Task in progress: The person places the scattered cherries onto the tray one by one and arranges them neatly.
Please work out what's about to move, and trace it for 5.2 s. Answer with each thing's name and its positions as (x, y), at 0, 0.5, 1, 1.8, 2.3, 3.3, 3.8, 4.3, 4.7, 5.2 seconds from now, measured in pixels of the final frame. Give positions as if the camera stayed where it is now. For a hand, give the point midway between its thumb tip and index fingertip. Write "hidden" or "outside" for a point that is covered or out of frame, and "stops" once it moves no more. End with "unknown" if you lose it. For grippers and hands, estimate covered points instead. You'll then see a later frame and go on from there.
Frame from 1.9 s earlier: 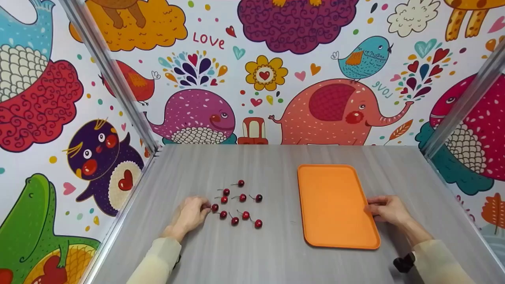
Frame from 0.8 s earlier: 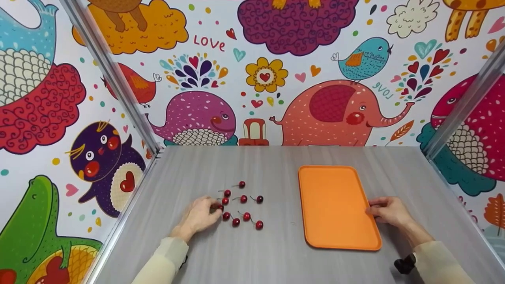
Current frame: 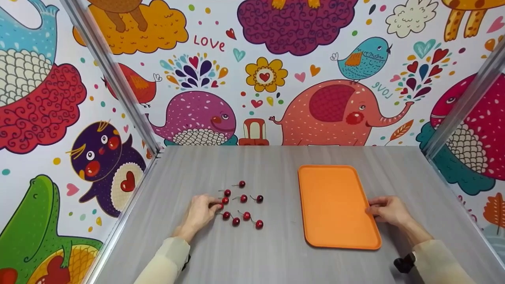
red cherry: (221, 206) (214, 207) (219, 200) (242, 193) (262, 185) (295, 182) (312, 181) (325, 183) (329, 179) (338, 179)
left hand: (221, 207) (211, 212) (215, 206) (238, 196) (258, 189) (290, 185) (307, 183) (319, 186) (325, 185) (333, 183)

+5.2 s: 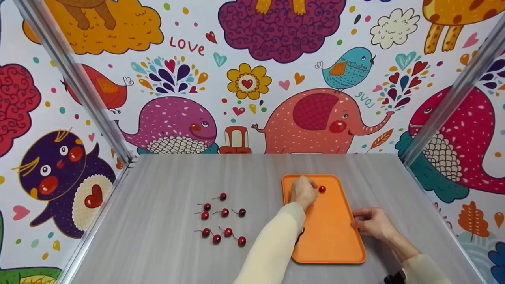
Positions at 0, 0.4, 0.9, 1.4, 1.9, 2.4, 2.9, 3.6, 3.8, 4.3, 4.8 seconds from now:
left hand: (317, 193) (321, 191) (319, 189) (316, 188) (313, 188) (309, 194) (284, 192) (244, 195) (229, 196) (199, 212) (199, 217)

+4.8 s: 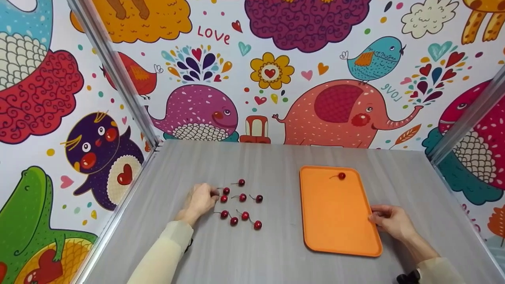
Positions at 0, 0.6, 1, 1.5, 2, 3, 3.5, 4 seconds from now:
red cherry: (223, 199) (225, 196) (232, 189) (254, 185) (289, 184) (321, 183) (331, 185) (340, 186)
left hand: (218, 200) (217, 200) (224, 195) (247, 191) (280, 188) (313, 187) (323, 189) (332, 191)

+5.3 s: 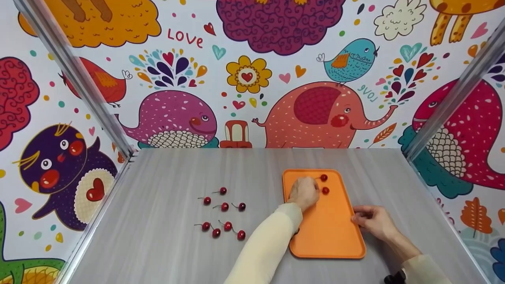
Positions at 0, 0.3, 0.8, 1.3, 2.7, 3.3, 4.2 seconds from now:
left hand: (319, 196) (319, 195) (315, 190) (306, 189) (247, 183) (216, 189) (202, 200)

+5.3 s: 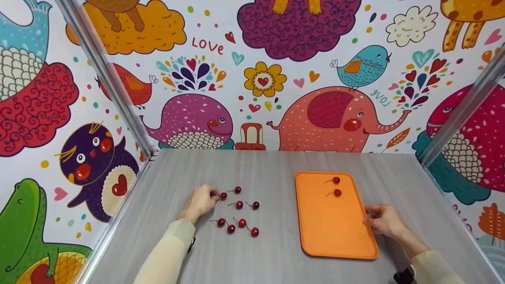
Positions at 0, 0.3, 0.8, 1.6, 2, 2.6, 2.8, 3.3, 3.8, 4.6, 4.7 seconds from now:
dark red cherry: (223, 196) (225, 193) (233, 191) (252, 190) (263, 190) (282, 191) (290, 192) (305, 195) (318, 199) (336, 206) (336, 206)
left hand: (218, 201) (220, 200) (227, 197) (245, 193) (256, 193) (276, 194) (282, 195) (297, 197) (310, 200) (327, 209) (328, 209)

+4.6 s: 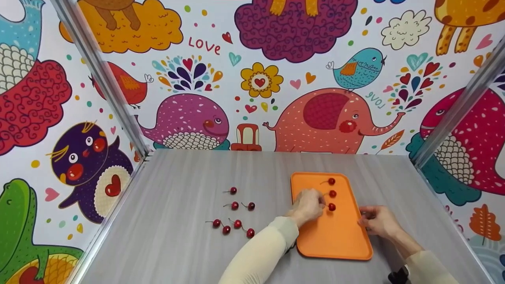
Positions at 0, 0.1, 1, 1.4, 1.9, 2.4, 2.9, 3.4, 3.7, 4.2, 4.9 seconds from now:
left hand: (323, 210) (324, 210) (328, 214) (327, 214) (328, 214) (327, 210) (309, 203) (293, 205) (276, 202) (252, 203) (228, 211)

